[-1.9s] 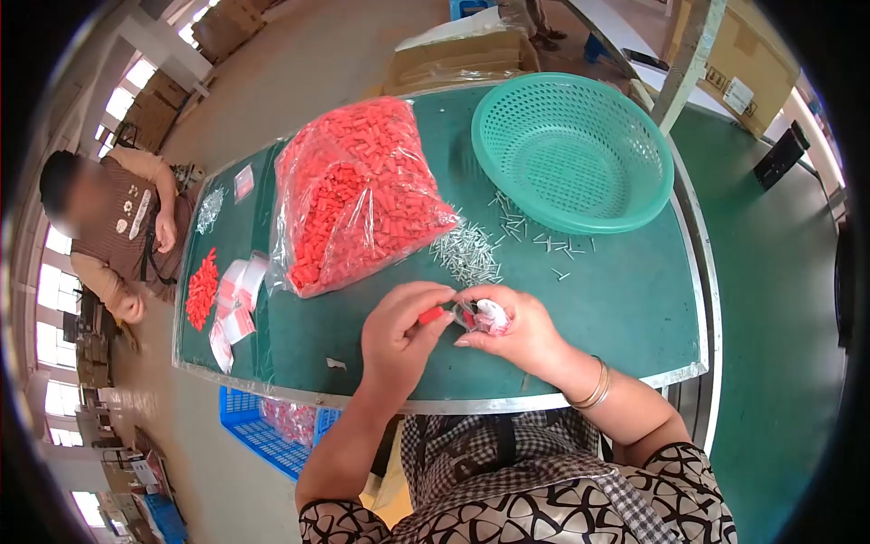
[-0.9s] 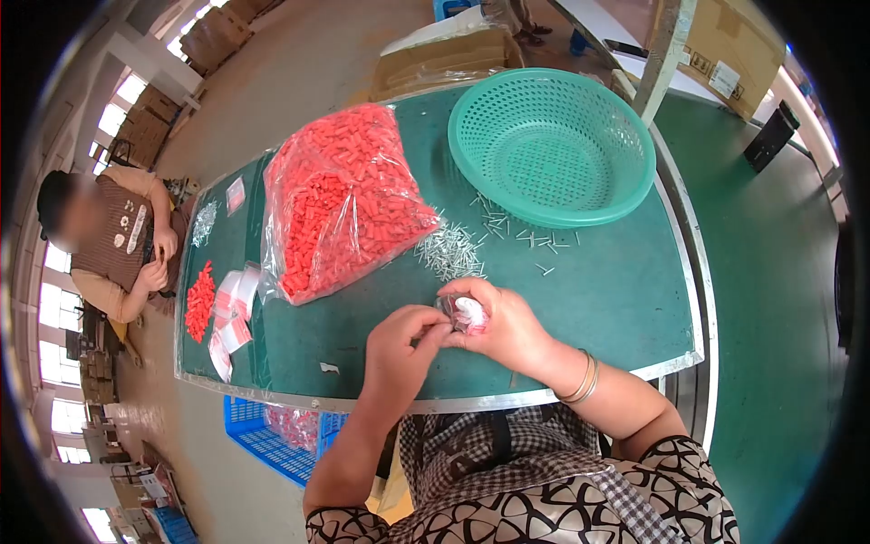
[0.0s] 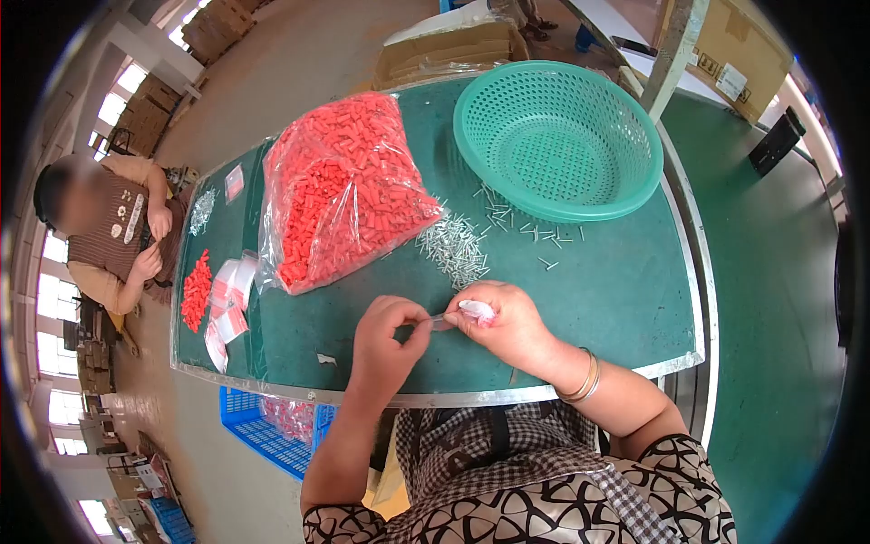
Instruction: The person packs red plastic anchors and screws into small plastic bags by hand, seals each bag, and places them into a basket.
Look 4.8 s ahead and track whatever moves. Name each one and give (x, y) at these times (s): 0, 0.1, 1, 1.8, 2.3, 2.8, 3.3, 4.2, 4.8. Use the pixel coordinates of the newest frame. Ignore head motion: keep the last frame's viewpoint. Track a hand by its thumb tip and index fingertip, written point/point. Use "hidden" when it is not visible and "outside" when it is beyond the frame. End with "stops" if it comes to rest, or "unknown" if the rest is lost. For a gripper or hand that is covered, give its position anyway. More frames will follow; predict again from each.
small clear zip bag: (438, 322) (437, 321) (586, 178) stops
small clear zip bag: hidden hidden hidden (458, 303) (429, 301) (441, 322) (438, 350) (440, 330) (437, 307)
bundle of empty zip bags: (477, 311) (478, 307) (525, 259) (489, 294) (482, 290) (478, 313) (475, 327) (482, 310) (474, 322)
left hand: (421, 323)/(420, 321) (415, 325)/(414, 320) (429, 337)/(429, 333) (437, 308)/(436, 304) (396, 314)/(390, 307) (406, 315)/(382, 288) (429, 329)/(432, 316) (435, 321)/(433, 285) (441, 319)/(442, 317)
right hand: (450, 319)/(454, 315) (450, 317)/(454, 315) (496, 262)/(477, 245) (478, 277)/(468, 265) (460, 303)/(450, 286) (449, 323)/(451, 322) (442, 338)/(462, 334) (451, 327)/(460, 328) (458, 324)/(461, 320)

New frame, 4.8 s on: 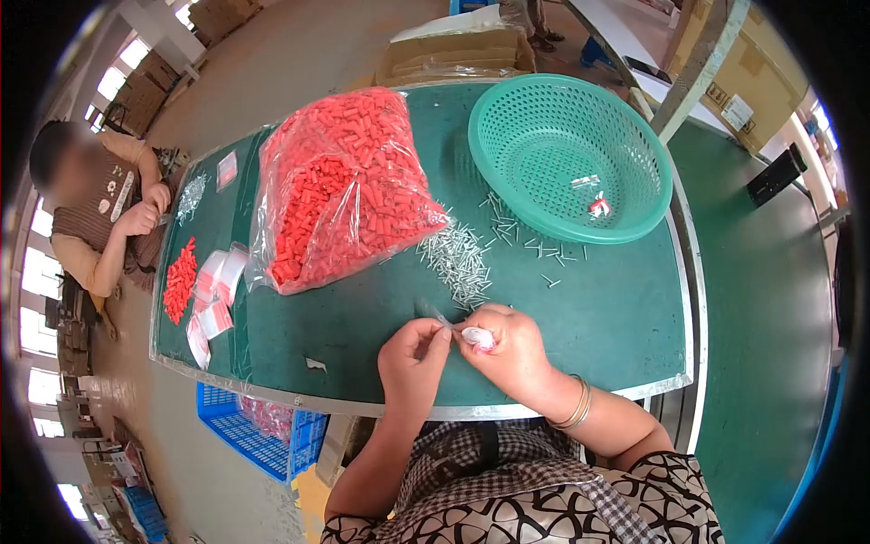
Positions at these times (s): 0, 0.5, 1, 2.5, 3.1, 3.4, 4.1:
small clear zip bag: (439, 320) (444, 316) (452, 309) (456, 310) (443, 331) (445, 338) (458, 333)
left hand: (441, 332)/(443, 330) (441, 334)/(441, 334) (449, 324)/(449, 324) (456, 318)/(450, 306) (438, 334)/(419, 281) (442, 336)/(425, 289) (433, 283)/(437, 262)
right hand: (461, 339)/(464, 335) (460, 339)/(469, 336) (458, 338)/(472, 333) (463, 331)/(477, 324) (449, 362)/(440, 314) (447, 364)/(442, 318) (452, 367)/(449, 318)

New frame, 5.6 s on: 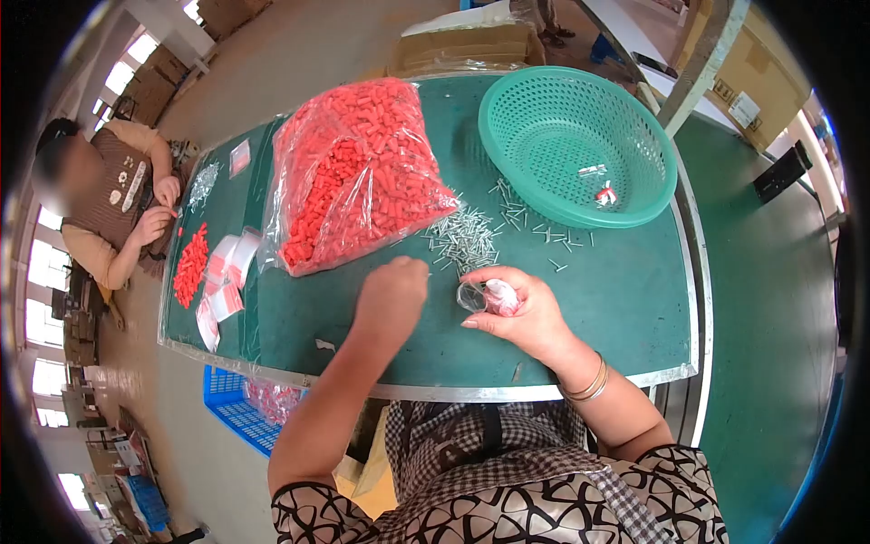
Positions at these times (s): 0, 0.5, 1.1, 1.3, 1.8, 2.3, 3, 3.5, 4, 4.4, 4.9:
small clear zip bag: (472, 295) (473, 297) (473, 294) (474, 298) (489, 280) (478, 294) (463, 309) (461, 312) (462, 312) (464, 306) (466, 302)
bundle of empty zip bags: (500, 295) (498, 296) (504, 295) (503, 298) (521, 282) (507, 295) (491, 308) (489, 312) (490, 312) (492, 306) (491, 301)
few red plastic anchors: hidden hidden hidden hidden hidden hidden hidden hidden hidden (340, 178) (450, 298)
left hand: (417, 279)/(417, 272) (463, 306)/(476, 278) (461, 339)/(460, 326) (454, 329)/(454, 322) (488, 334)/(485, 331) (448, 296)/(448, 278) (347, 196)/(349, 186) (353, 190)/(350, 174) (353, 186)/(350, 179) (342, 181)/(338, 177) (450, 308)/(450, 290)
right hand: (467, 327)/(466, 283) (463, 324)/(468, 282) (468, 326)/(469, 282) (468, 326)/(469, 279) (480, 311)/(485, 265) (470, 327)/(473, 280) (459, 339)/(459, 297) (457, 341)/(457, 299) (457, 340)/(457, 300) (461, 335)/(462, 292) (459, 329)/(465, 287)

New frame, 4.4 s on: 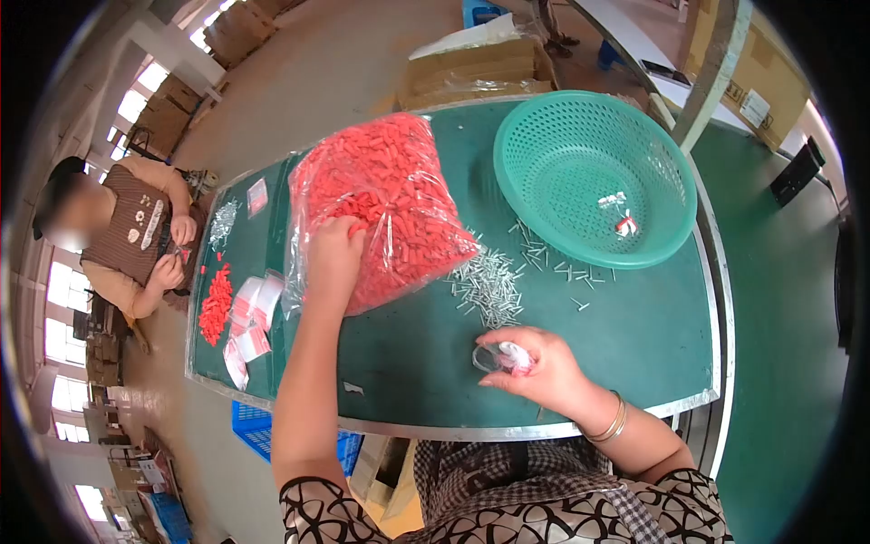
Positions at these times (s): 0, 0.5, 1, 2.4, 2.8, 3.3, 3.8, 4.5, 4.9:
small clear zip bag: (487, 358) (488, 347) (484, 346) (479, 359) (476, 355) (475, 357) (481, 353) (582, 180) (596, 215)
bundle of empty zip bags: (514, 356) (514, 351) (515, 350) (519, 356) (518, 355) (519, 353) (519, 351) (643, 231) (615, 270)
few red plastic anchors: (357, 227) (471, 349) (495, 350) hidden hidden hidden hidden (578, 186) (600, 222)
left hand: (360, 230)/(356, 225) (473, 365)/(472, 350) (475, 368)/(473, 346) (468, 366)/(468, 362) (460, 364)/(459, 359) (459, 365)/(458, 364) (469, 363)/(464, 358) (442, 364)/(440, 364) (466, 368)/(466, 366)
right hand: (484, 386)/(485, 344) (482, 379)/(487, 338) (484, 377)/(488, 334) (491, 363)/(493, 360) (487, 360)/(489, 356) (492, 361)/(495, 355) (489, 361)/(491, 358) (606, 224)/(615, 196) (571, 268)/(567, 240)

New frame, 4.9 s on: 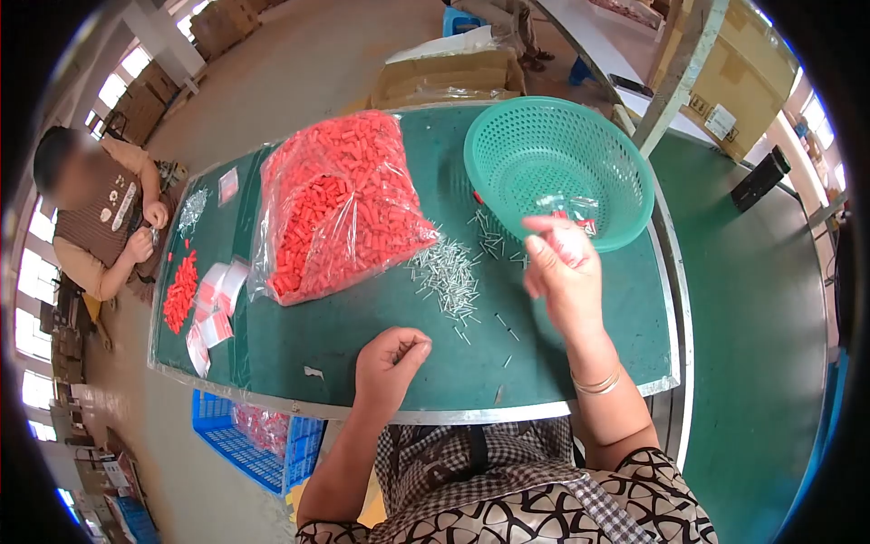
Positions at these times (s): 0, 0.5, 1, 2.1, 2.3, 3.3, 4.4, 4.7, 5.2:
small clear zip bag: hidden hidden (475, 320) (425, 305) (433, 303) (445, 345) (435, 337) (431, 312) (443, 311)
bundle of empty zip bags: (565, 246) (500, 299) (490, 304) (485, 302) (473, 312) (473, 318) (472, 316) (464, 335) (461, 334)
left hand: (425, 347)/(425, 345) (475, 326)/(470, 313) (463, 319)/(461, 318) (414, 311)/(407, 309) (420, 313)/(412, 311) (433, 327)/(437, 324) (419, 318)/(413, 313) (438, 334)/(432, 328) (440, 331)/(437, 325)
right hand: (523, 242)/(521, 220) (498, 269)/(490, 271) (482, 282)/(476, 280) (456, 316)/(452, 303) (443, 324)/(442, 316) (439, 328)/(457, 333) (447, 332)/(449, 333) stops

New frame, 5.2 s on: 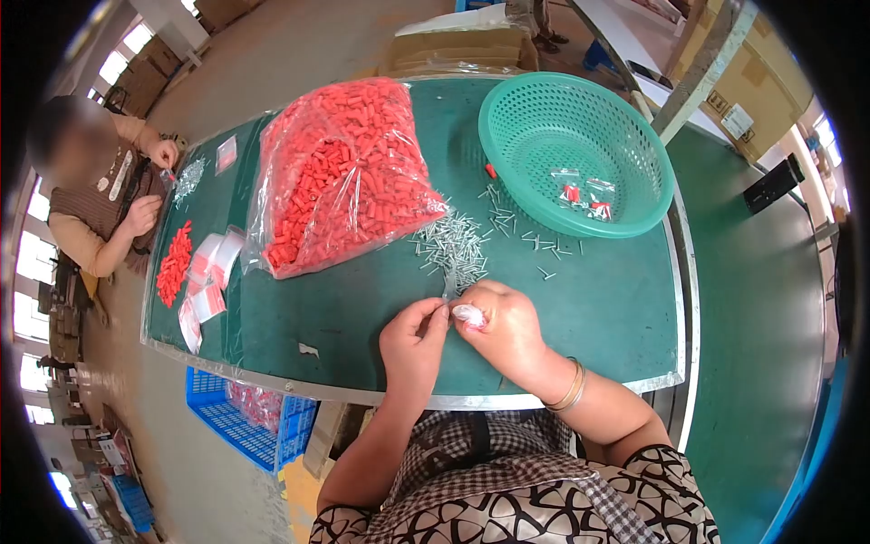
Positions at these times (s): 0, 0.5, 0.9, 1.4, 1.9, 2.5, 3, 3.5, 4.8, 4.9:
small clear zip bag: (450, 290) (449, 289) (449, 286) (450, 284) (439, 319) (448, 322) (445, 329) (452, 318) stops
bundle of empty zip bags: (469, 316) (470, 312) (478, 305) (473, 308) (464, 327) (476, 317) (470, 323) (479, 310) stops
left hand: (445, 310)/(442, 304) (442, 305)/(440, 305) (428, 299)/(432, 297) (435, 296)/(423, 274) (438, 325)/(426, 275) (410, 296)/(409, 285) (424, 269)/(422, 264) (412, 270)/(412, 265) (298, 215)/(299, 205) (300, 204)/(304, 189)
right hand: (461, 316)/(460, 312) (456, 313)/(465, 313) (460, 304)/(471, 301) (459, 309)/(468, 303) (449, 347)/(437, 301) (445, 354)/(440, 311) (445, 356)/(437, 318) (448, 344)/(445, 307) (453, 341)/(445, 297) (452, 343)/(445, 300)

